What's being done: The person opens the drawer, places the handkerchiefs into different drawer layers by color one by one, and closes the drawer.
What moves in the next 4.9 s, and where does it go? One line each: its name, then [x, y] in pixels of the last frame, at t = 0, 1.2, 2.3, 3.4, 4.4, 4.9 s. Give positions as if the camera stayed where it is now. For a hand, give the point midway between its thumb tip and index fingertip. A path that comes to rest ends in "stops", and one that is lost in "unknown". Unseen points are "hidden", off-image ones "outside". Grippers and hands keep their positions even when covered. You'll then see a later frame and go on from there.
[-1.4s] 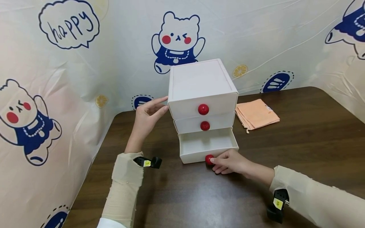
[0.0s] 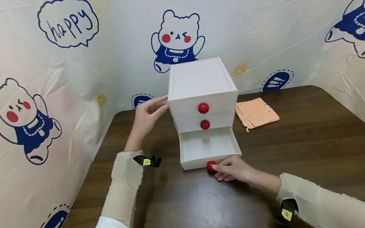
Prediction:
right hand: [208, 170] [208, 172] [225, 176] [247, 149] [260, 128] [264, 116]

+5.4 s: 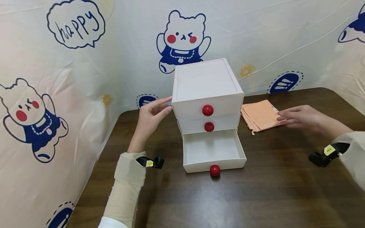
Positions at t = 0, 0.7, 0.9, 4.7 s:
right hand: [275, 113] [275, 108] [274, 107] [271, 107]

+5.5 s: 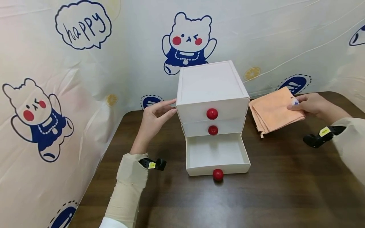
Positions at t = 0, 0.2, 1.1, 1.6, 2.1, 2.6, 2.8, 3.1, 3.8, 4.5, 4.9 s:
folded orange handkerchief: [276, 111] [277, 111] [285, 113] [282, 114] [284, 120] [286, 128] [285, 131] [284, 134] [278, 141] [269, 144] [266, 147]

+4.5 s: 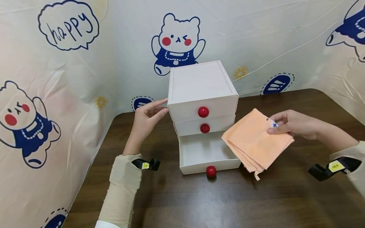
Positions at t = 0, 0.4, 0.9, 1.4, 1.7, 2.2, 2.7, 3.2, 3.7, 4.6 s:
folded orange handkerchief: [257, 140] [255, 143] [251, 144] [242, 143] [238, 142] [235, 141] [228, 143] [217, 146] [210, 145] [210, 148]
right hand: [261, 129] [259, 132] [253, 133] [244, 133] [240, 133] [234, 131] [226, 132] [214, 135] [206, 135] [214, 142]

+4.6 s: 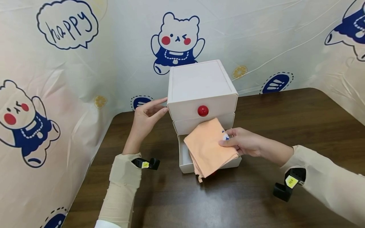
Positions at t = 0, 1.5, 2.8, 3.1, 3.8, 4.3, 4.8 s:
folded orange handkerchief: [210, 147] [211, 151] [210, 146] [210, 146] [202, 142] [208, 146] [210, 146]
right hand: [214, 141] [215, 147] [213, 140] [213, 141] [205, 138] [212, 142] [217, 141]

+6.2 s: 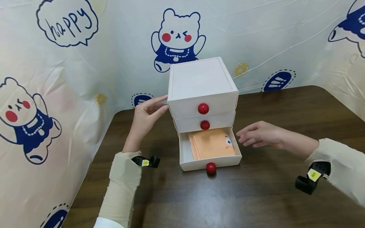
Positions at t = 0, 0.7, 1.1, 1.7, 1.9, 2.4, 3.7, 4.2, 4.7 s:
right hand: [234, 137] [242, 145] [242, 159] [234, 173] [230, 176] [217, 181] [204, 174] [203, 173] [202, 167]

